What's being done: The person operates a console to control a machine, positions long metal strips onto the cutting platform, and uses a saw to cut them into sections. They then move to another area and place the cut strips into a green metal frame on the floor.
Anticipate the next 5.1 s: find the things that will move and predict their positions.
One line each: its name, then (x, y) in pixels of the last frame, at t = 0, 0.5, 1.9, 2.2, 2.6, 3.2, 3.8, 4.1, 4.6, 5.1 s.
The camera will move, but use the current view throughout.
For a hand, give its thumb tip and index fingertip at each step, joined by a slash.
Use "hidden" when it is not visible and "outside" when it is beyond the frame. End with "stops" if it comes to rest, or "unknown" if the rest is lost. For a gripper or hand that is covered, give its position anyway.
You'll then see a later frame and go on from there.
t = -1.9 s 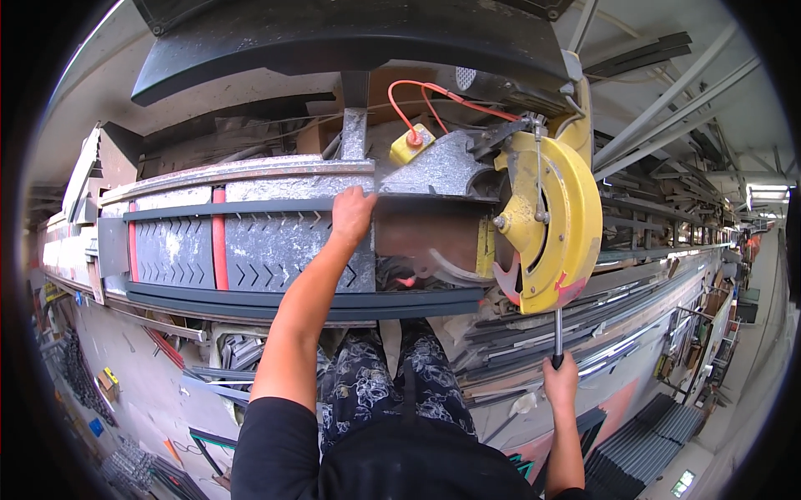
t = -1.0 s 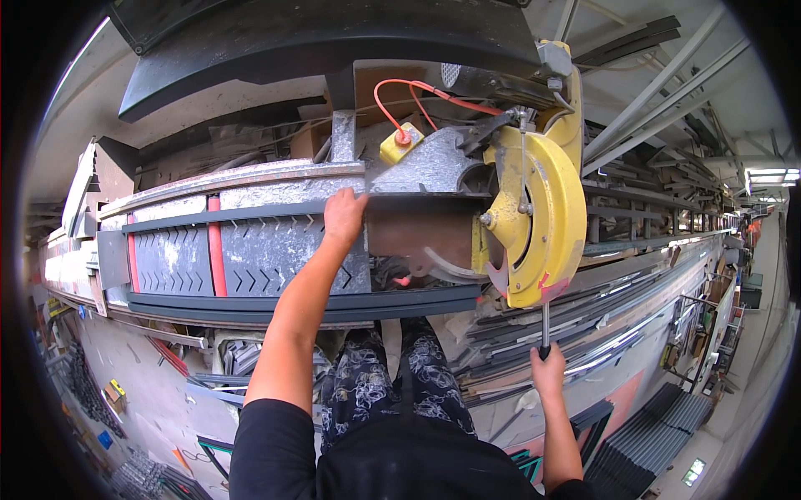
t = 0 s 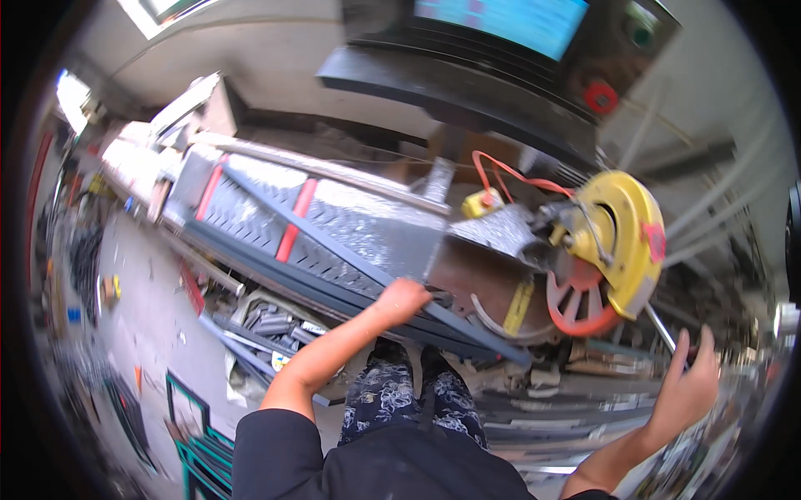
long dark gray metal strip: (357, 262) (354, 287) (175, 478) (168, 461) (185, 438) (199, 422) (190, 411) (179, 418) (180, 472) outside
long dark gray metal strip: (357, 265) (356, 285) (173, 476) (168, 461) (185, 438) (199, 422) (190, 411) (179, 417) (179, 471) outside
long dark gray metal strip: (319, 286) (319, 286) (319, 286) (319, 286) (319, 286) (306, 261) (301, 236) (219, 304) (142, 385) (149, 404)
left hand: (416, 307)/(419, 302) (432, 347)/(432, 329) (180, 477)/(181, 471) (164, 455)/(168, 455) (170, 424)/(174, 429) (184, 407)/(188, 413) (193, 404)/(196, 409) (182, 410)/(186, 414) (175, 461)/(178, 462) outside
right hand: (688, 337)/(704, 331) (474, 372)/(486, 358) (200, 471)/(203, 464) (179, 461)/(181, 450) (183, 437)/(193, 432) (326, 285)/(334, 264) (336, 263)/(338, 249) (237, 284)/(246, 269) (151, 380)/(154, 374) (155, 387)/(154, 383)

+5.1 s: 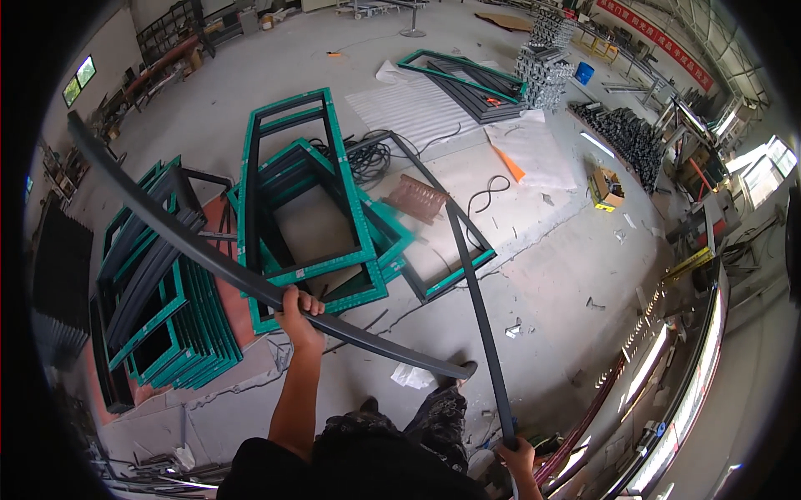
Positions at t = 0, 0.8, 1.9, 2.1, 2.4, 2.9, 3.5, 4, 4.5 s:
long dark gray metal strip: (265, 294) (421, 129) (400, 74) (392, 86) (353, 103) (323, 94) (383, 37) (410, 6) (443, 8)
long dark gray metal strip: (265, 291) (421, 127) (399, 74) (391, 86) (352, 103) (322, 94) (383, 37) (452, 33) (491, 23)
long dark gray metal strip: (494, 369) (525, 165) (414, 57) (386, 58) (327, 91) (312, 100) (376, 30) hidden hidden
left hand: (293, 286)/(293, 295) (437, 128)/(436, 136) (402, 73)/(408, 77) (392, 84)/(399, 88) (351, 102)/(354, 105) (330, 92)/(331, 95) (389, 34)/(390, 41) (414, 8)/(415, 11) (444, 11)/(444, 11)
right hand: (501, 447)/(506, 449) (570, 233)/(571, 232) (462, 79)/(462, 77) (422, 79)/(420, 77) (351, 113)/(349, 109) (324, 124)/(319, 123) (407, 43)/(407, 47) (474, 42)/(476, 39) (491, 21)/(493, 23)

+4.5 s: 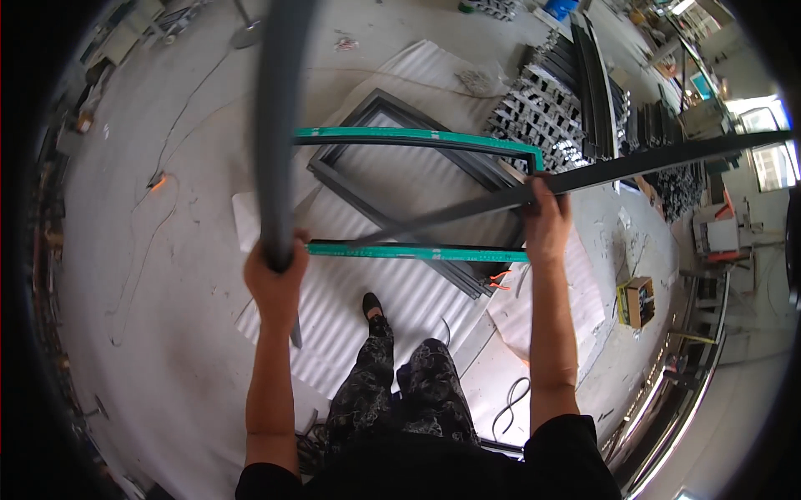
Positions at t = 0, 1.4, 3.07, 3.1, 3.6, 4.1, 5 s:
long dark gray metal strip: (277, 200) (344, 204) (338, 224) (338, 226) (342, 239) (342, 207) (252, 142)
long dark gray metal strip: (538, 190) (404, 278) (373, 283) (373, 283) (381, 285) (398, 285) (398, 285)
left hand: (299, 240)/(290, 225) (324, 243)/(322, 242) (318, 247)/(313, 244) (313, 247)/(308, 244) (314, 252)/(314, 245) (313, 227)/(313, 217) (244, 102)/(247, 111)
right hand: (541, 182)/(542, 176) (413, 256)/(417, 251) (385, 256)/(389, 249) (382, 254)/(386, 249) (384, 259)/(387, 250) (347, 232)/(353, 227) (266, 187)/(275, 176)

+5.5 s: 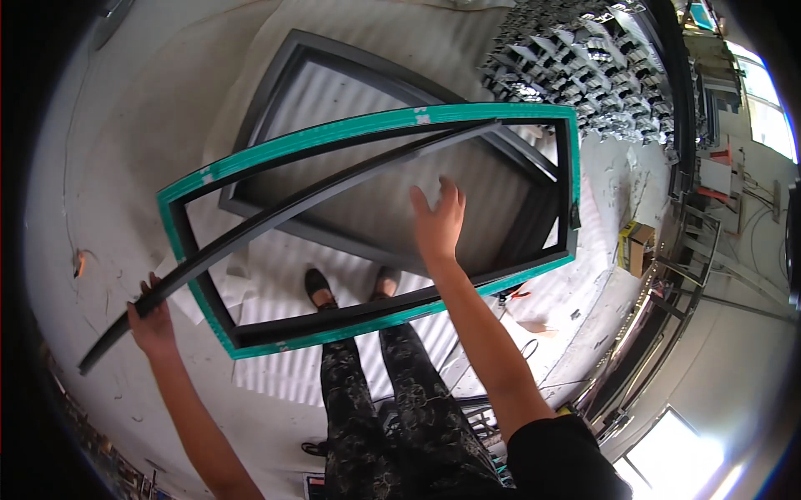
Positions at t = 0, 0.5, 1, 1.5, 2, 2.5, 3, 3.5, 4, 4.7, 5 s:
long dark gray metal strip: (288, 209) (350, 189) (346, 169) (326, 155) (326, 163) (300, 169) (297, 169) (306, 172) (349, 235) (326, 164) (318, 152)
left hand: (129, 298)/(144, 283) (233, 227)/(245, 218) (217, 217)/(228, 210) (229, 188)/(237, 183) (236, 188)/(247, 184) (238, 185)/(244, 183) (242, 186)/(246, 184) (244, 187)/(243, 184) (280, 267)/(283, 266) (232, 193)/(238, 187) (236, 172)/(243, 168)
right hand: (412, 191)/(441, 176) (433, 156)/(429, 155) (447, 138)/(442, 135) (460, 127)/(450, 123) (465, 133)/(454, 132) (321, 167)/(289, 128) (326, 166)/(292, 128) (326, 159)/(297, 132) (324, 179)/(295, 135) (405, 136)/(397, 137) (414, 122)/(404, 120)

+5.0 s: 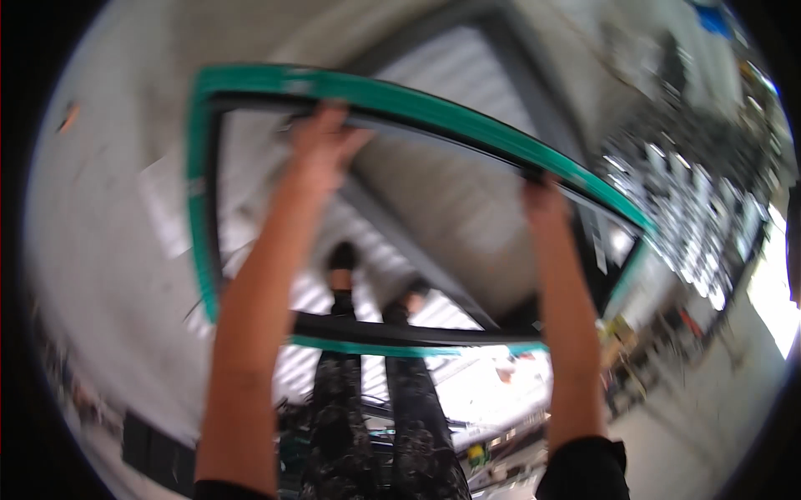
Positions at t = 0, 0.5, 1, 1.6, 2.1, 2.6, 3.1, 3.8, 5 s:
long dark gray metal strip: (451, 140) (444, 130) (453, 117) (455, 126) (456, 142) (456, 116) (465, 109) (396, 226) (318, 343)
long dark gray metal strip: (400, 334) (400, 334) (400, 334) (400, 334) (400, 334) (400, 334) (400, 334) (400, 334) (418, 265)
left hand: (337, 102)/(346, 102) (359, 88)/(355, 100) (366, 89)/(354, 94) (361, 86)/(355, 92) (341, 83)/(348, 94) (371, 81)/(360, 88) (375, 82)/(360, 92) (333, 205)/(342, 212) (132, 404)/(140, 404)
right hand: (552, 168)/(542, 158) (569, 173)/(557, 170) (576, 170)/(563, 168) (562, 170)/(554, 170) (552, 170)/(543, 168) (576, 171)/(563, 167) (582, 166)/(569, 163) (533, 251)/(519, 254) (473, 304)/(482, 291)

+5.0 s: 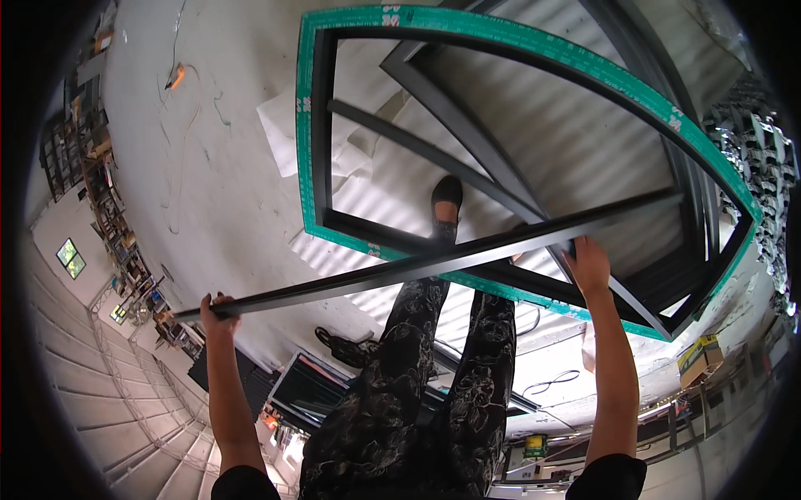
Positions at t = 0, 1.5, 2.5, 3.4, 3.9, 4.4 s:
long dark gray metal strip: (407, 269) (551, 392) (538, 496) outside (522, 497) (492, 491)
long dark gray metal strip: (519, 207) (487, 447) (411, 456) outside (521, 498) (491, 491)
left hand: (207, 292)/(216, 293) (451, 362)/(450, 391) outside outside (530, 498)/(526, 491) (486, 492)/(488, 492)
right hand: (566, 251)/(576, 239) (451, 459)/(437, 454) (408, 457)/(401, 450) outside outside/(509, 497) (490, 490)/(487, 488)

